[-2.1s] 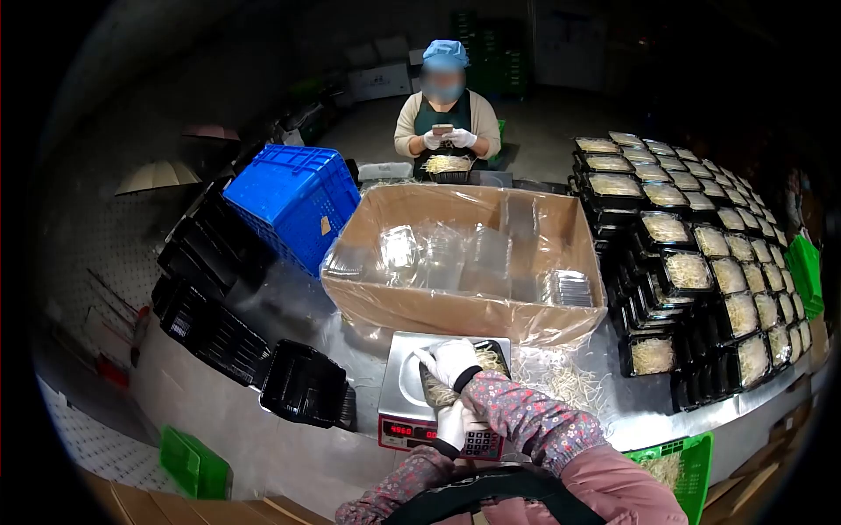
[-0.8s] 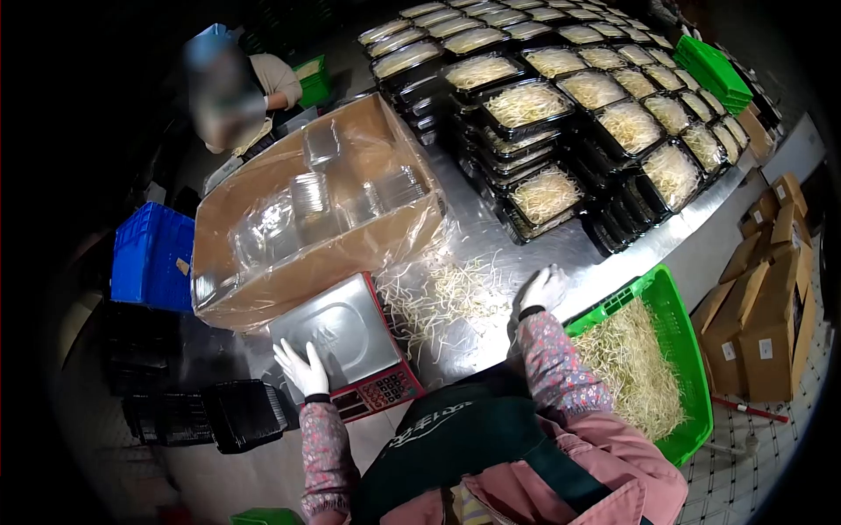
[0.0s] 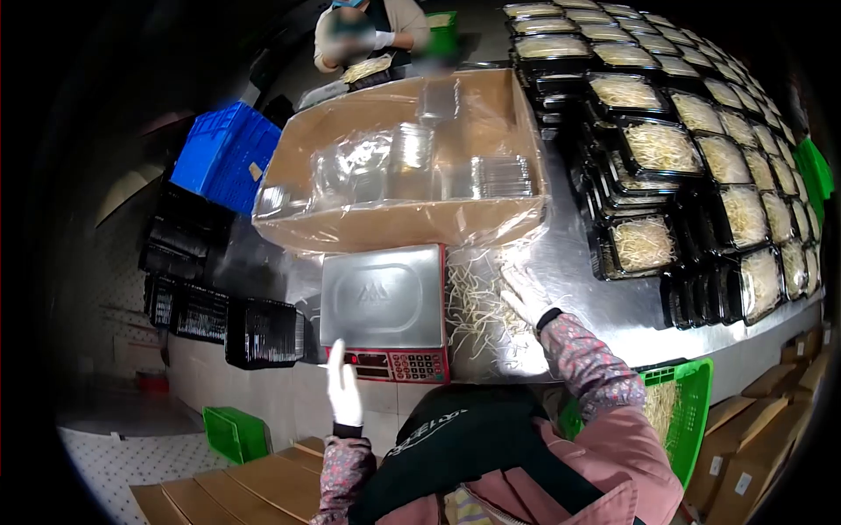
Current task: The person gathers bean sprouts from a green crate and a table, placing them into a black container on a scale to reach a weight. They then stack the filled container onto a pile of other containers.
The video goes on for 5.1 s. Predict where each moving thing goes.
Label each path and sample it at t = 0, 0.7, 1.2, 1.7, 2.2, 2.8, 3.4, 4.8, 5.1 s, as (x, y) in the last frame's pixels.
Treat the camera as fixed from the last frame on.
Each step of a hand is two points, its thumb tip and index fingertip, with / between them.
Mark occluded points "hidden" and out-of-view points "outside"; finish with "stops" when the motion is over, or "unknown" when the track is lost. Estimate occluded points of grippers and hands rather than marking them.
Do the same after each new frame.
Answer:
open black plastic tray: (263, 332) (263, 332) (250, 319) (341, 279) (373, 284) (373, 284) (373, 284) (374, 283) (422, 296)
small pile of loose bean sprouts: (484, 304) (475, 313) (488, 315) (501, 308) (516, 321) (531, 306) (528, 323) (531, 303) (558, 273)
left hand: (351, 366)/(343, 344) (255, 345)/(231, 340) (242, 328)/(238, 328) (336, 323)/(337, 314) (469, 381)/(489, 337) (509, 312)/(510, 305) (511, 353)/(524, 299) (335, 307)/(322, 298) (372, 304)/(370, 281)
right hand: (504, 291)/(508, 265) (446, 300)/(449, 258) (483, 346)/(473, 331) (492, 348)/(489, 340) (520, 363)/(554, 313) (554, 314)/(556, 303) (539, 366)/(555, 299) (546, 314)/(551, 302) (542, 295)/(553, 265)

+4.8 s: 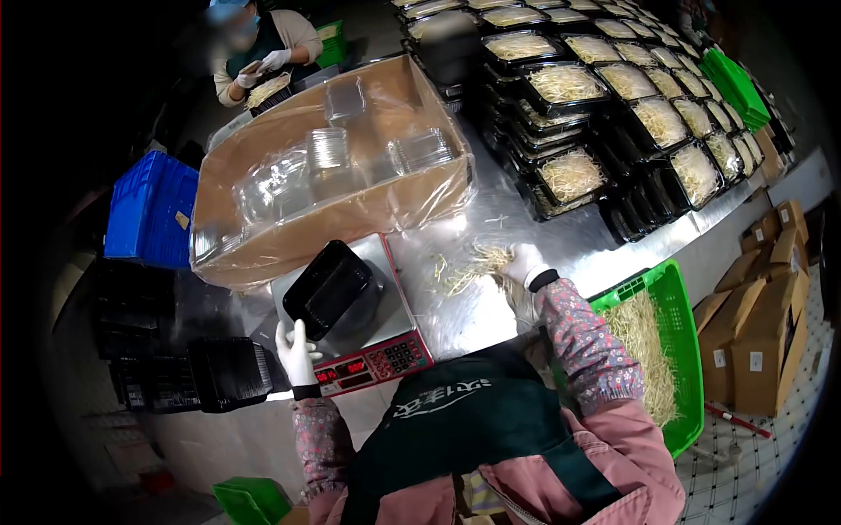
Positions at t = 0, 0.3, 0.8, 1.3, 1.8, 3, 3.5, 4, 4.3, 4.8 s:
open black plastic tray: (327, 289) (378, 283) (367, 283) (376, 289) (367, 284) (325, 301) stops
small pile of loose bean sprouts: (484, 262) (502, 212) (376, 285) (381, 290) (377, 287) (332, 304) stops
left hand: (298, 324)/(282, 321) (332, 305)/(324, 283) (325, 311)/(318, 288) (335, 313)/(324, 292) (327, 314)/(320, 293) (276, 455)/(276, 447) (281, 447)/(282, 439) (280, 421)/(280, 412) (282, 431)/(284, 423) (289, 426)/(288, 416)
right hand: (501, 266)/(503, 254) (495, 231)/(495, 203) (474, 276)/(472, 244) (474, 245)/(480, 243) (477, 248)/(476, 234) (452, 270)/(442, 244) (449, 330)/(430, 322) (333, 244)/(331, 237) (346, 250)/(363, 238) (299, 250)/(312, 254)

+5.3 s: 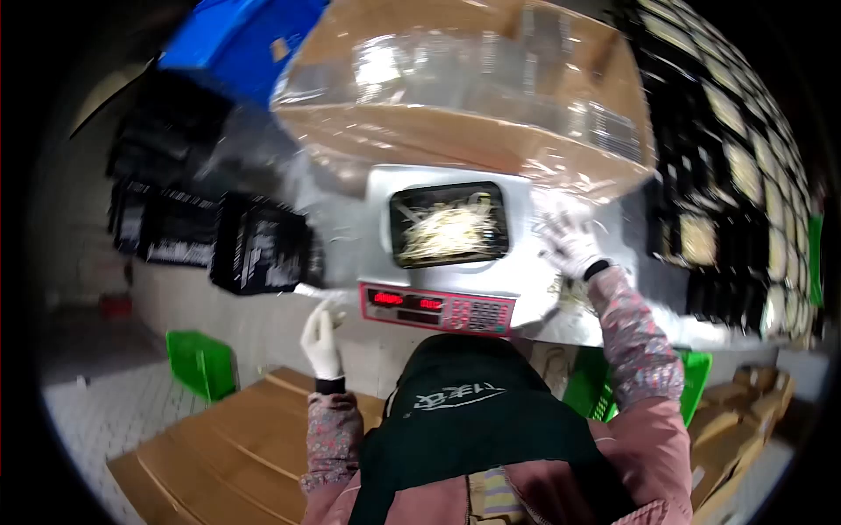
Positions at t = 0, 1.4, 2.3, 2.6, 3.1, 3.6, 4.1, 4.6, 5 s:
left hand: (326, 314)/(329, 301) (574, 296)/(571, 293) (386, 255)/(385, 237) (371, 262)/(372, 246) (341, 291)/(341, 276) (375, 283)/(377, 265) (341, 288)/(343, 272) (308, 304)/(311, 288) (318, 279)/(322, 261)
right hand: (543, 255)/(544, 231) (607, 295)/(610, 297) (606, 257)/(612, 252) (594, 264)/(596, 262) (592, 267)/(595, 266) (499, 238)/(499, 215) (548, 337)/(603, 299) (570, 234)/(590, 213) (602, 296)/(628, 274)

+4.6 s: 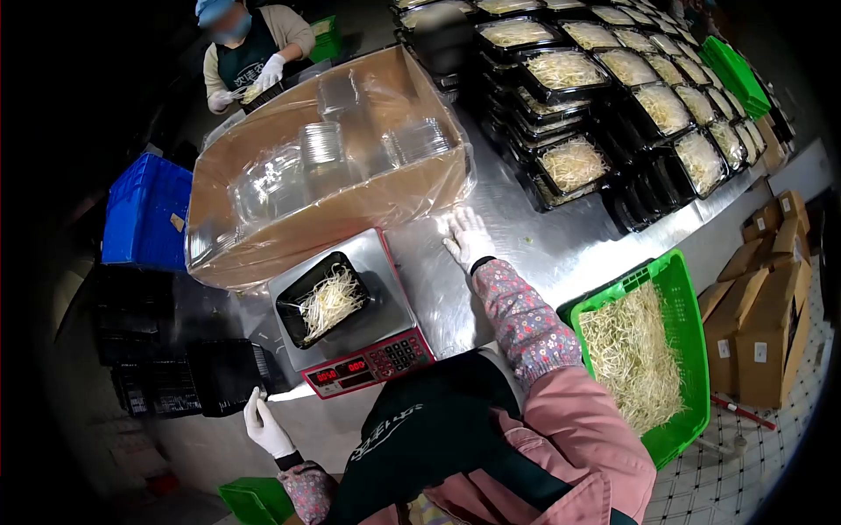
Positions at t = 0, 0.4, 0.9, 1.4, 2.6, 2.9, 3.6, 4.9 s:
left hand: (258, 401)/(256, 389) (252, 380)/(250, 366) (261, 364)/(261, 351) (323, 362)/(330, 350) (623, 347)/(612, 330) (593, 331)/(572, 318) (626, 343)/(610, 321) (566, 170)/(562, 176)
right hand: (445, 246)/(452, 216) (492, 281)/(507, 246) (468, 315)/(469, 297) (487, 335)/(500, 342) (705, 347)/(718, 335) (644, 334)/(650, 327) (641, 336)/(648, 326) (641, 214)/(637, 220)

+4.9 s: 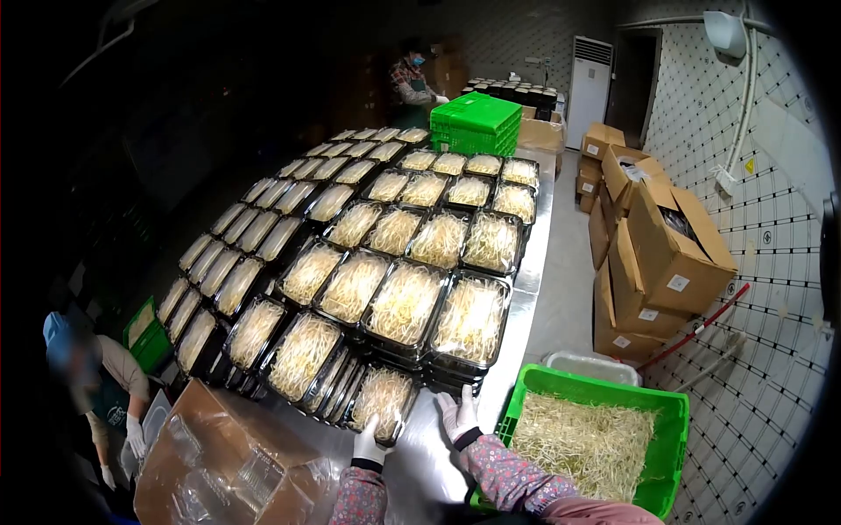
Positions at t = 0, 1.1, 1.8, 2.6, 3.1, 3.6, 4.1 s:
lidded black container of bean sprouts: (381, 402) (414, 343) (423, 326) stops
tall stack of packed sprout containers: (313, 367) (313, 367) (313, 367) (313, 367) (317, 363) (342, 330) (374, 287)
tall stack of packed sprout containers: (467, 331) (489, 280) (496, 266) (500, 256) stops
left hand: (374, 417)/(380, 415) (413, 353)/(408, 355) (388, 401)/(392, 394) (293, 434)/(305, 437) (299, 406)/(321, 390) (320, 368)/(336, 353) (351, 322)/(364, 313)
right hand: (465, 386)/(469, 383) (482, 331)/(489, 334) (496, 312)/(485, 318) (500, 299)/(489, 301) (445, 382)/(466, 354) (435, 391)/(456, 360) (433, 390)/(455, 359)

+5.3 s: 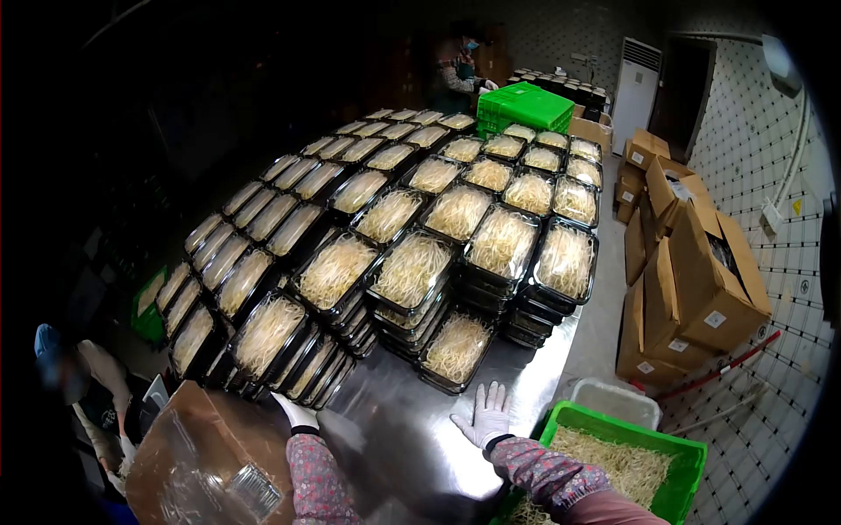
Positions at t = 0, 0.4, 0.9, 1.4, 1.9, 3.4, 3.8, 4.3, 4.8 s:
large bunch of bean sprouts: hidden hidden hidden hidden hidden (549, 496) (544, 496) (553, 502) (577, 504)
tall stack of packed sprout containers: (285, 348) (323, 302) (352, 259) stops
left hand: (269, 389)/(288, 371) (305, 342)/(324, 331) (340, 307)/(358, 305) (377, 433)/(390, 417) outside/(511, 518) (517, 507)/(494, 517) (514, 508)/(503, 520) (536, 509)/(511, 523) (550, 517)/(538, 513)

